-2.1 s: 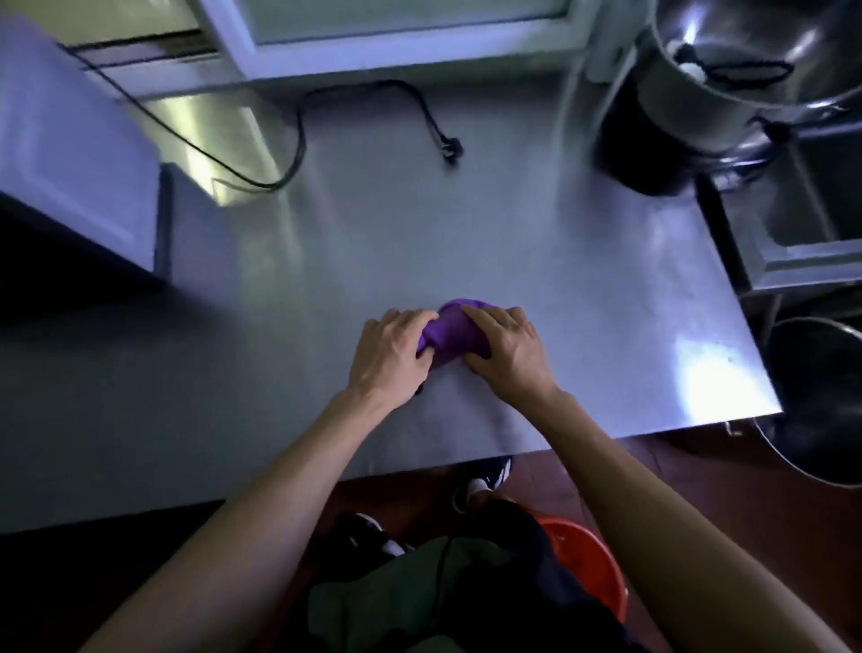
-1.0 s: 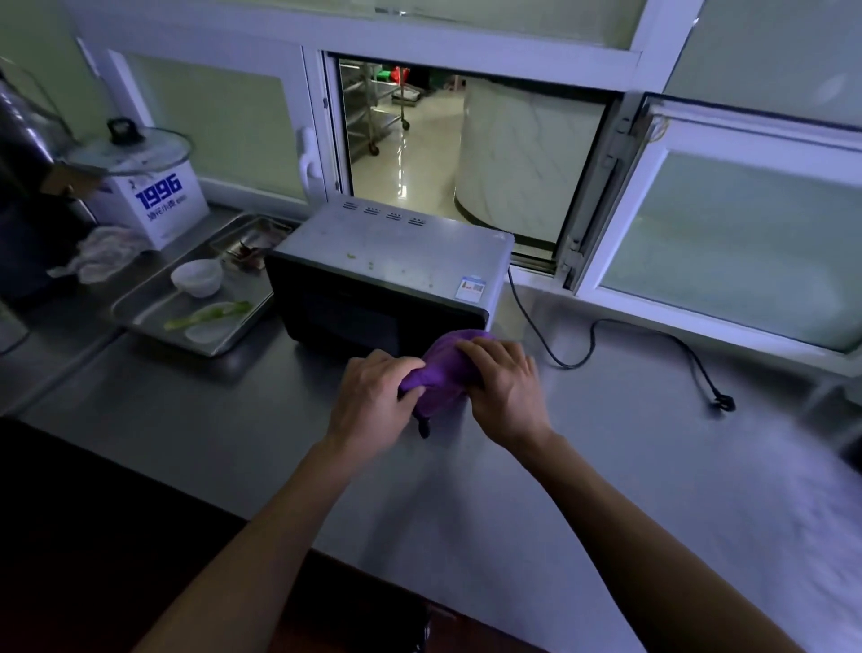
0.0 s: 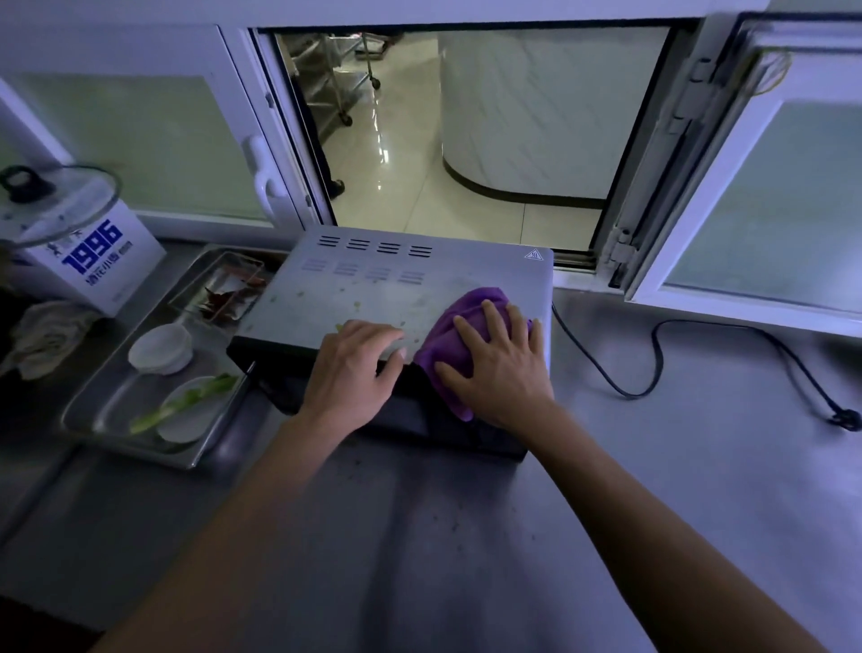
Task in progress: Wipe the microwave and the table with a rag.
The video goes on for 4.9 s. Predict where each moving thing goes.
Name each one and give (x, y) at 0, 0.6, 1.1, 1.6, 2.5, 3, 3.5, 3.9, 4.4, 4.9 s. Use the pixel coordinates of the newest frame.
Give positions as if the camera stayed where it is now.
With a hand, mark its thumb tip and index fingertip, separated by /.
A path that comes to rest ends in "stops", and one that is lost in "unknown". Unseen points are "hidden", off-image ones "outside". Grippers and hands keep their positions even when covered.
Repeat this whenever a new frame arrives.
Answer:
purple rag: (462, 345) (361, 315) (272, 292) (301, 314) (499, 311) (475, 277) (363, 278) (286, 288) (342, 347) (526, 390)
left hand: (398, 351)/(396, 338) (268, 332)/(273, 320) (205, 333)/(216, 321) (239, 328)/(251, 311) (428, 318)/(433, 299) (394, 297)/(405, 283) (280, 294)/(289, 284) (221, 300)/(240, 291) (275, 319)/(290, 309) (380, 373)/(402, 358)
right hand: (439, 362)/(459, 312) (331, 326)/(361, 286) (238, 311)/(269, 269) (279, 334)/(307, 297) (478, 318)/(506, 288) (448, 287)/(471, 257) (334, 292)/(364, 261) (258, 305)/(293, 275) (318, 373)/(350, 343) (495, 410)/(530, 389)

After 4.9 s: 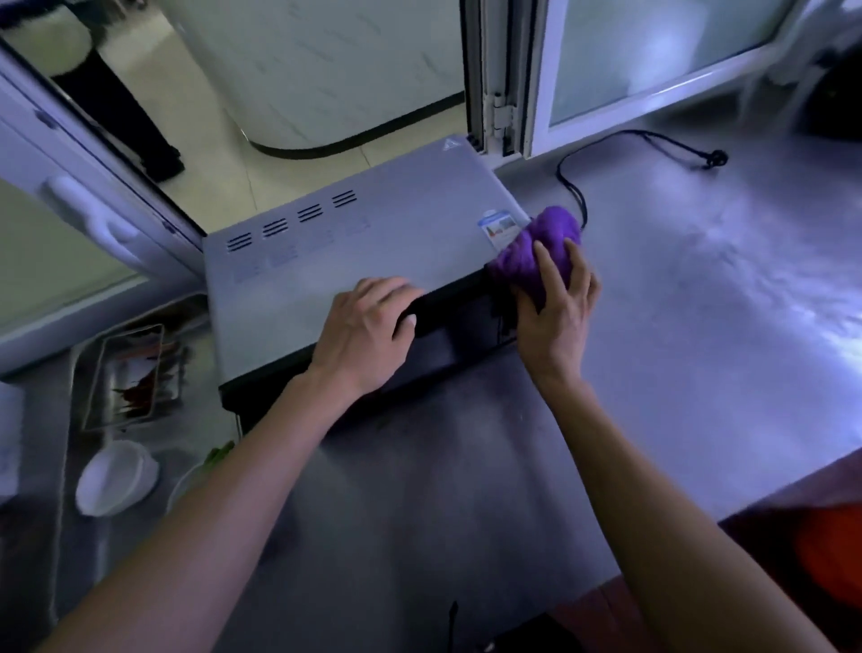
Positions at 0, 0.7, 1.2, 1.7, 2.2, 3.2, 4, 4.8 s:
purple rag: (537, 250) (513, 282) (366, 357) (299, 403) (448, 346) (420, 384) (370, 472) (366, 465)
left hand: (406, 317)/(414, 294) (390, 332)/(399, 302) (216, 401)/(243, 369) (244, 406)/(263, 370) (394, 352)/(408, 321) (337, 382)/(358, 349) (294, 493)/(305, 465) (368, 517)/(355, 477)
right hand: (522, 285)/(540, 248) (474, 299)/(516, 273) (331, 373)/(372, 346) (255, 418)/(303, 391) (414, 354)/(456, 337) (391, 386)/(425, 375) (361, 491)/(379, 453) (380, 495)/(378, 455)

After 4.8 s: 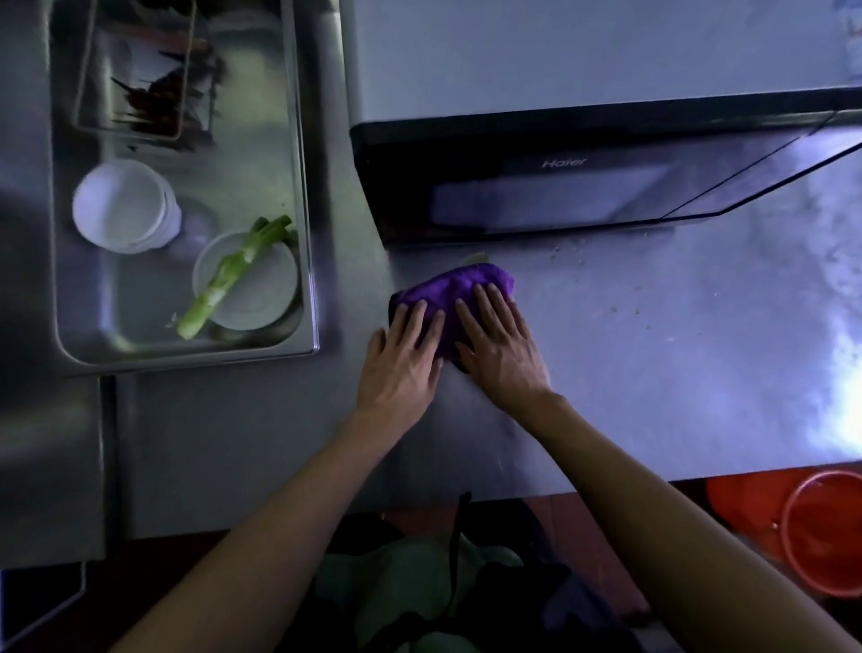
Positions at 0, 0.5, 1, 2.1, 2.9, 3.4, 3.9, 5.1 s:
purple rag: (450, 303) (447, 273) (451, 278) (638, 256) (682, 299) (521, 334) (410, 380) (709, 408)
left hand: (438, 358)/(432, 312) (421, 311)/(430, 264) (437, 308)/(431, 268) (613, 279)/(616, 241) (661, 334)/(663, 297) (507, 373)/(507, 334) (408, 424)/(395, 388) (682, 442)/(693, 402)
right hand: (459, 341)/(465, 297) (450, 302)/(457, 256) (457, 305)/(460, 258) (642, 279)/(644, 239) (688, 333)/(691, 296) (526, 372)/(530, 328) (425, 416)/(416, 372) (715, 444)/(719, 405)

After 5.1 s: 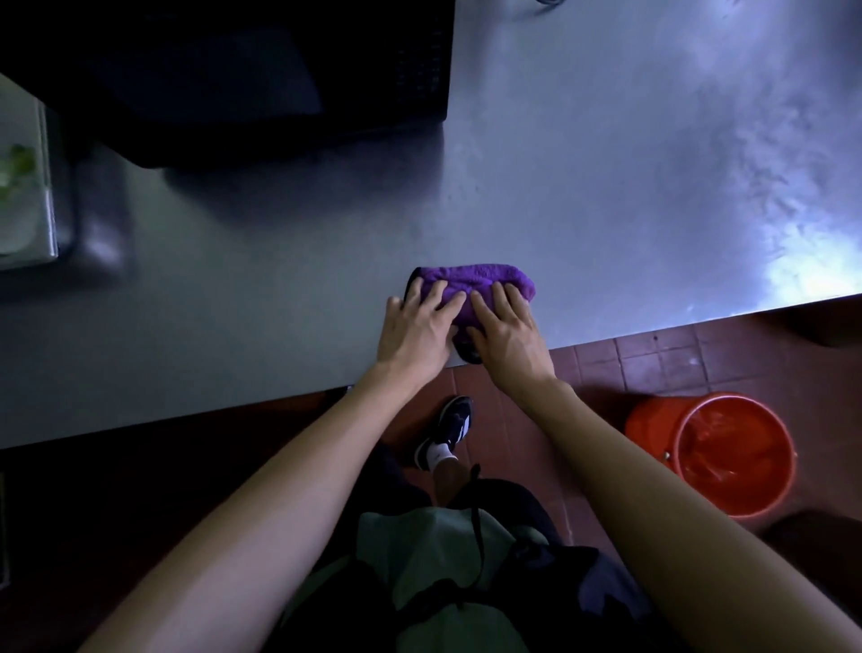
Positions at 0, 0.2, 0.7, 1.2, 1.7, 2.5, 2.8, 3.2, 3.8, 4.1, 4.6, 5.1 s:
purple rag: (469, 295) (464, 268) (452, 180) (443, 155) (339, 177) (209, 209) (210, 287) (324, 337) (486, 340) (540, 339) (664, 362) (824, 389)
left hand: (447, 331)/(456, 292) (446, 293)/(451, 259) (425, 195)/(434, 160) (411, 166)/(414, 132) (292, 188)/(292, 155) (157, 239)/(151, 210) (175, 329)/(158, 302) (302, 392)/(280, 348) (455, 378)/(465, 348) (507, 358)/(518, 325) (674, 367)/(700, 344) outside
right hand: (475, 328)/(480, 291) (468, 295)/(475, 261) (450, 192)/(456, 162) (424, 163)/(438, 139) (308, 196)/(318, 150) (170, 234)/(166, 190) (185, 322)/(180, 283) (337, 399)/(317, 350) (474, 389)/(478, 350) (538, 374)/(544, 332) (701, 409)/(733, 369) outside

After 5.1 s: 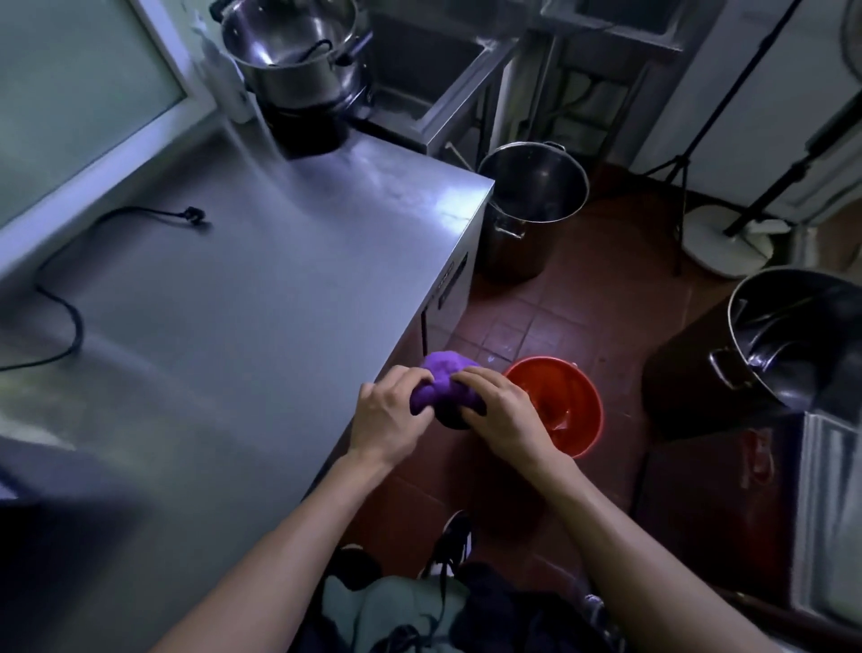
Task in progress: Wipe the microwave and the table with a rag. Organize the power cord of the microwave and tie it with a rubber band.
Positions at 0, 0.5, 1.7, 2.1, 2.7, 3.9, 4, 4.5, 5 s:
purple rag: (447, 386) (460, 321) (448, 184) (445, 191) (428, 201) stops
left hand: (429, 410)/(432, 382) (443, 338)/(445, 315) (436, 196)/(438, 183) (412, 201)/(408, 199) (308, 251)/(293, 246) (113, 353)/(99, 349) (97, 341)/(84, 340) (98, 329)/(77, 328) (59, 342)/(65, 337)
right hand: (467, 419)/(457, 381) (478, 342)/(469, 310) (475, 183)/(456, 174) (437, 185)/(428, 180) (357, 221)/(344, 217) (169, 305)/(161, 304) (156, 303)/(148, 303) (141, 299)/(132, 298) (141, 300)/(123, 294)

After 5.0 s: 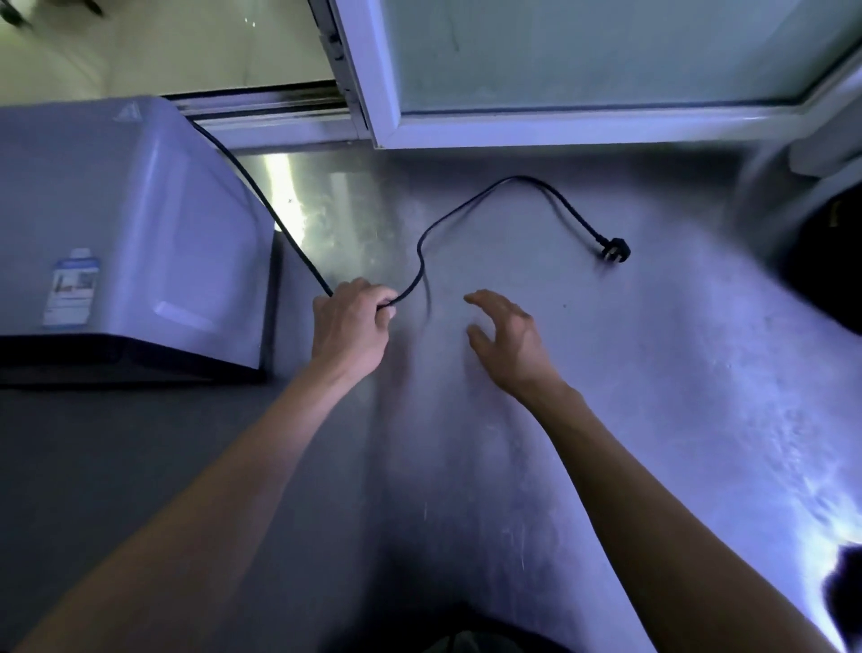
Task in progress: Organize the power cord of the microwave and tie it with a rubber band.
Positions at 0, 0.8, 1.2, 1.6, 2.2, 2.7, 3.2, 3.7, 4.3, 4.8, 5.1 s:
black power cord with plug: (422, 249) (314, 205) (288, 42) outside outside outside outside outside outside outside outside
left hand: (386, 304)/(394, 297) (172, 236)/(193, 223) (169, 205)/(162, 144) (215, 221)/(203, 140) (246, 170)/(197, 21) (141, 90)/(191, 147) (133, 112)/(175, 147) (163, 164)/(179, 198) (190, 196)/(164, 225) (204, 212)/(196, 238) (215, 238)/(208, 230)
right hand: (477, 331)/(472, 302) (274, 231)/(278, 230) (134, 34)/(119, 5) outside unknown

